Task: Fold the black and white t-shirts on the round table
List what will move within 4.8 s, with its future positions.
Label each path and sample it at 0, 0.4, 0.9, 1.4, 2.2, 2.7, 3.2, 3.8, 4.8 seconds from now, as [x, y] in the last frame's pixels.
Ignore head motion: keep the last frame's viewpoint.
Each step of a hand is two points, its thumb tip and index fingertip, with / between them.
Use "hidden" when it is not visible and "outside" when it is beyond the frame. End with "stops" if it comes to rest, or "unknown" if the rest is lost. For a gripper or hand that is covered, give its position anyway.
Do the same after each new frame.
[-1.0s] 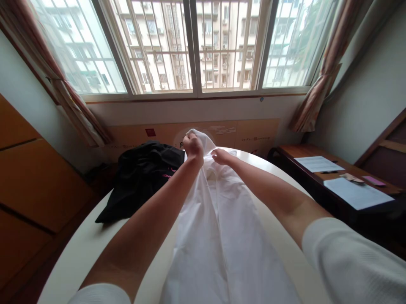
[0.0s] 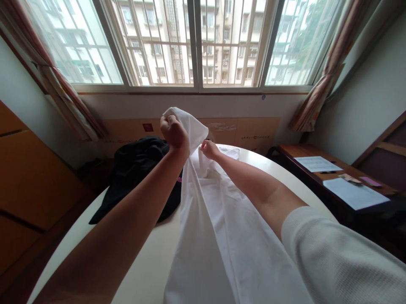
white t-shirt: [216, 224] [215, 221] [217, 222] [219, 222] [222, 220] [223, 220] [219, 220] [221, 220] [229, 222]
left hand: [171, 118]/[173, 119] [170, 114]/[174, 115] [171, 116]/[175, 115] [193, 115]/[196, 117] [216, 165]/[214, 164] [200, 156]/[191, 151] [188, 154]/[183, 148] [186, 148]/[180, 145] [207, 156]/[202, 154]
right hand: [200, 148]/[201, 149] [195, 152]/[195, 148] [202, 170]/[202, 171] [204, 166]/[203, 167] [220, 152]/[220, 151] [222, 163]/[227, 158] [227, 153]/[230, 152] [224, 154]/[224, 153] [244, 152]/[243, 153]

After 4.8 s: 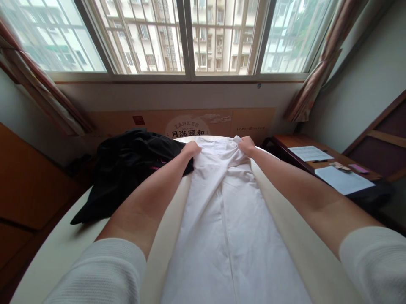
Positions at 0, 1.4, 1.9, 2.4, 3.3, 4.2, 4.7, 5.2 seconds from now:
white t-shirt: [223, 213] [225, 217] [226, 215] [223, 224] [234, 229] [228, 202] [226, 187] [224, 185]
right hand: [239, 144]/[237, 145] [220, 159]/[227, 152] [231, 166]/[234, 154] [244, 222]/[230, 215] [294, 260]/[268, 236] [243, 151]/[242, 153] [237, 150]/[237, 151] [234, 146]/[234, 146]

